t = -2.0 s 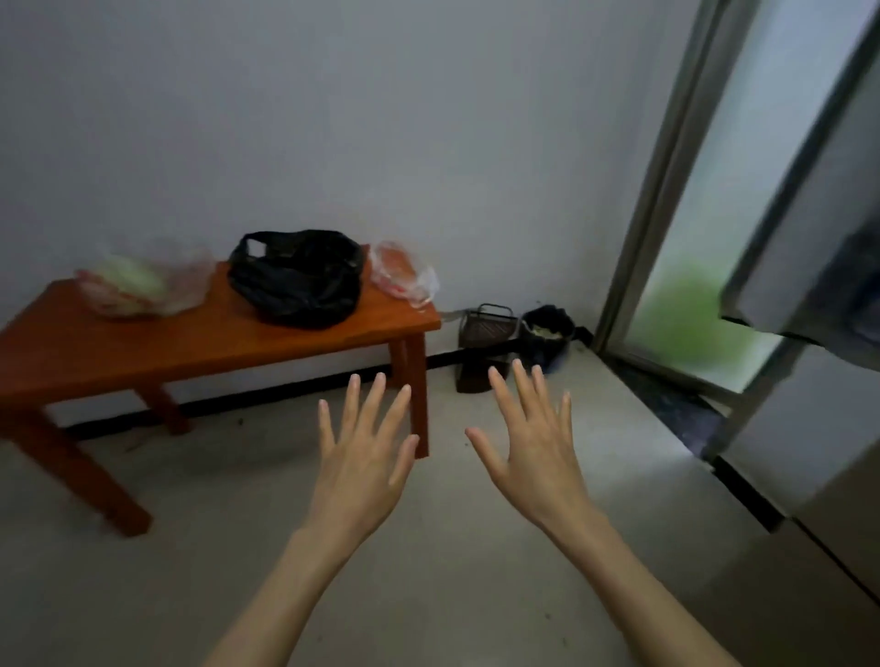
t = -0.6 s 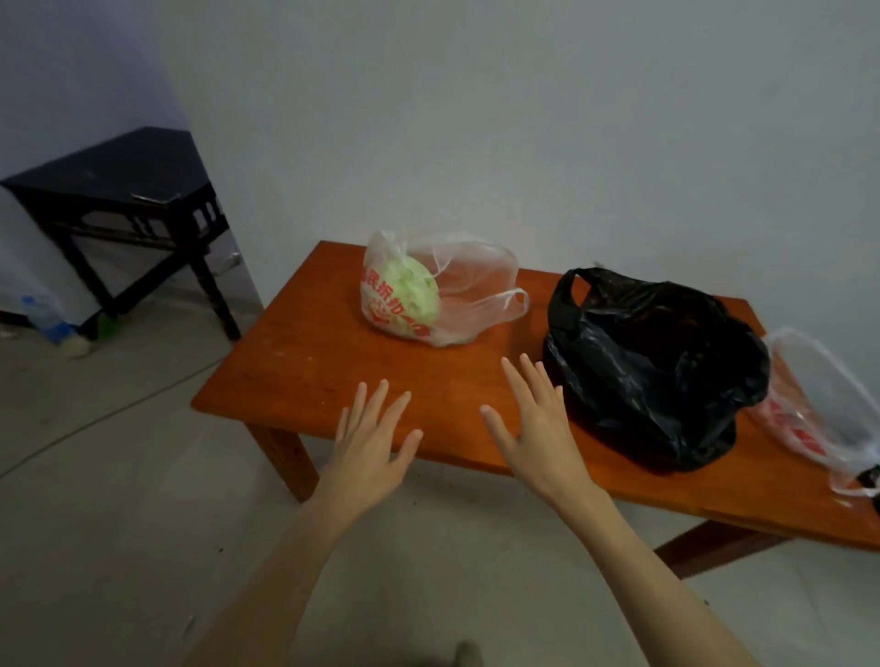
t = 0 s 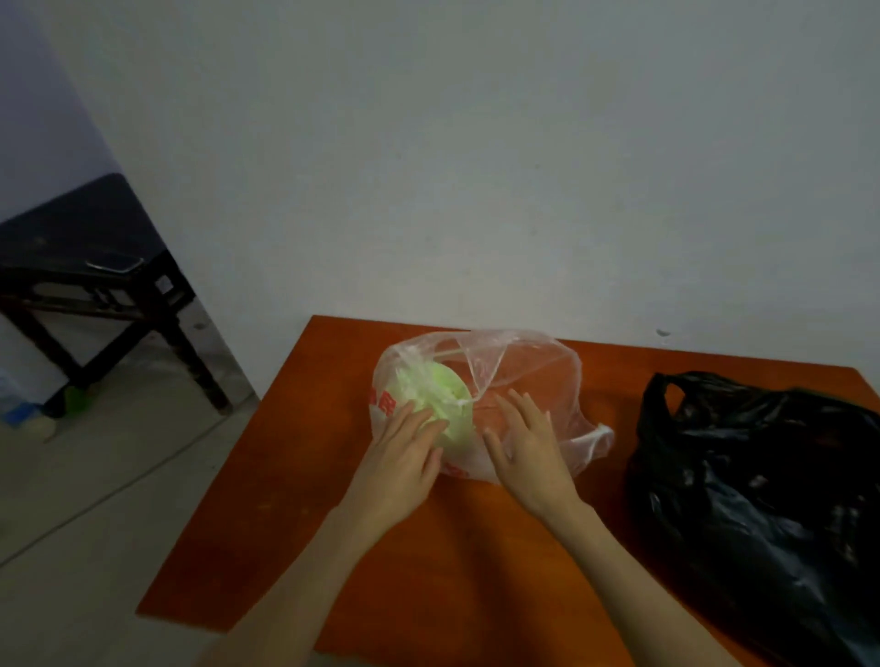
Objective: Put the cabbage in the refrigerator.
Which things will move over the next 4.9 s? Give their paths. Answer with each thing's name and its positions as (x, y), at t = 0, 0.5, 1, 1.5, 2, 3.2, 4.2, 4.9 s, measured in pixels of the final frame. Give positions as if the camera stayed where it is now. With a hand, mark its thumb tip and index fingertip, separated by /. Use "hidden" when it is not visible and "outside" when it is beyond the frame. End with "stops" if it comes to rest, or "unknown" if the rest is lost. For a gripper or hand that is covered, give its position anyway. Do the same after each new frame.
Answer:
green cabbage: (433, 403) (433, 403) (413, 405) (409, 426) (409, 459) (407, 493) (407, 493) (407, 511)
large clear plastic bag with red print: (481, 399) (475, 389) (463, 395) (457, 415) (469, 450) (408, 433) (393, 452) (393, 452)
left hand: (439, 442)/(447, 415) (432, 382)/(421, 346) (417, 374)/(419, 373) (400, 382)/(393, 368) (397, 378)/(398, 383) (398, 450)/(398, 423) (392, 435)/(400, 428) (415, 447)/(409, 452)
right hand: (484, 426)/(495, 391) (460, 433)/(470, 415) (430, 387)/(446, 370) (406, 406)/(435, 398) (399, 488)/(429, 429) (469, 386)/(470, 389) (493, 470)/(498, 474) (454, 477)/(476, 490)

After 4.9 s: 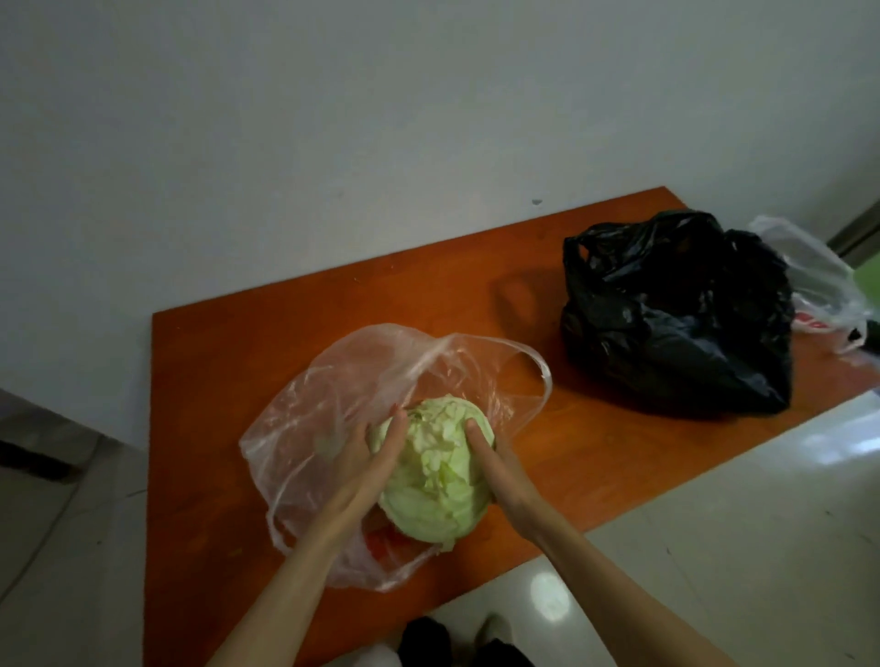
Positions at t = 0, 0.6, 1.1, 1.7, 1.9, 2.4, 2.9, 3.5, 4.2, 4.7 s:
green cabbage: (435, 469) (846, 562) outside hidden hidden hidden hidden hidden hidden hidden
left hand: (408, 405)/(386, 412) (809, 449)/(709, 365) unknown
right hand: (465, 413)/(467, 413) outside/(779, 430) outside unknown

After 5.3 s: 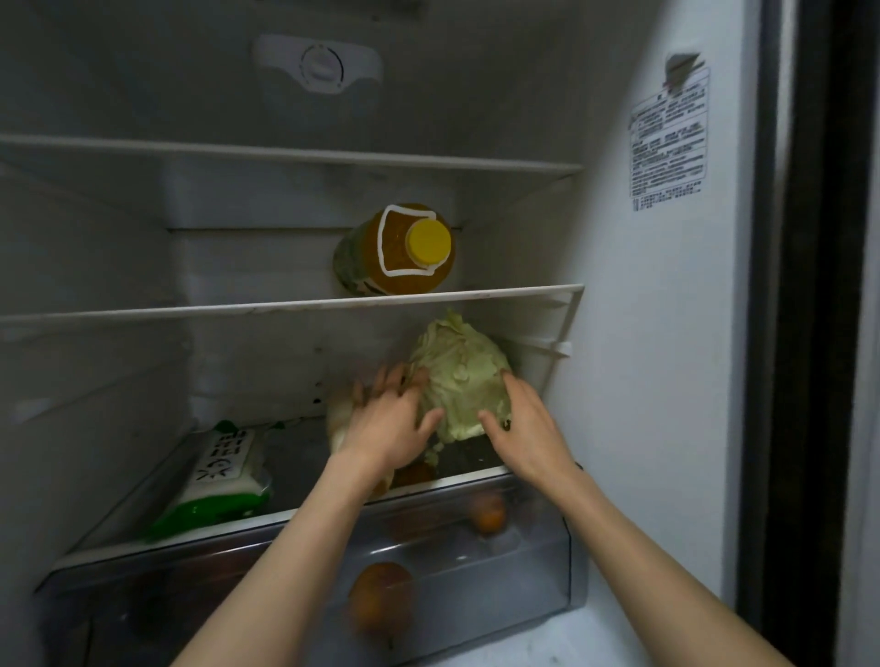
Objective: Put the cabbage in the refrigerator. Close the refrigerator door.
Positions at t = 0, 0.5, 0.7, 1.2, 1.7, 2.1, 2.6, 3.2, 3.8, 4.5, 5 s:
left refrigerator door with torn white paper: outside outside outside outside outside outside outside outside (130, 372) (166, 368) (149, 390)
left hand: (441, 403)/(424, 360) (459, 481)/(434, 408) (513, 664)/(469, 537) unknown
right hand: (476, 409)/(497, 369) (507, 504)/(528, 409) outside/(600, 538) unknown

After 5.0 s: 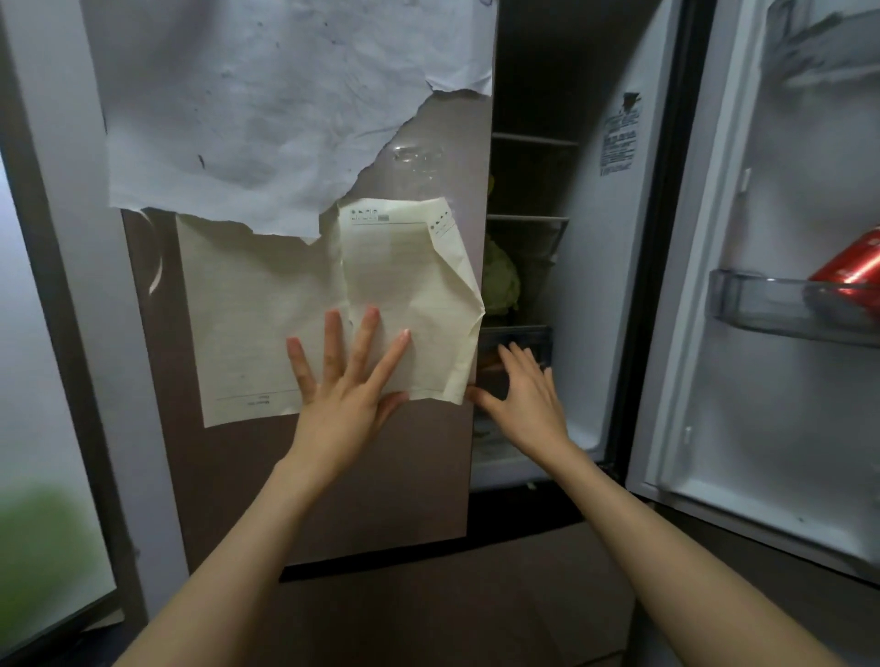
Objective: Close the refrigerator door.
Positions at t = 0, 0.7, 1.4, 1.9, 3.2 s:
left refrigerator door with torn white paper: (303, 261) (313, 229) stops
right refrigerator door with blue label: (784, 268) (784, 268) (784, 268) (837, 234) (608, 234)
left hand: (406, 390)/(398, 325) (477, 380)/(489, 338) outside outside (470, 354)/(476, 274)
right hand: (465, 382)/(501, 337) (573, 405)/(597, 363) outside outside (527, 366)/(540, 292)

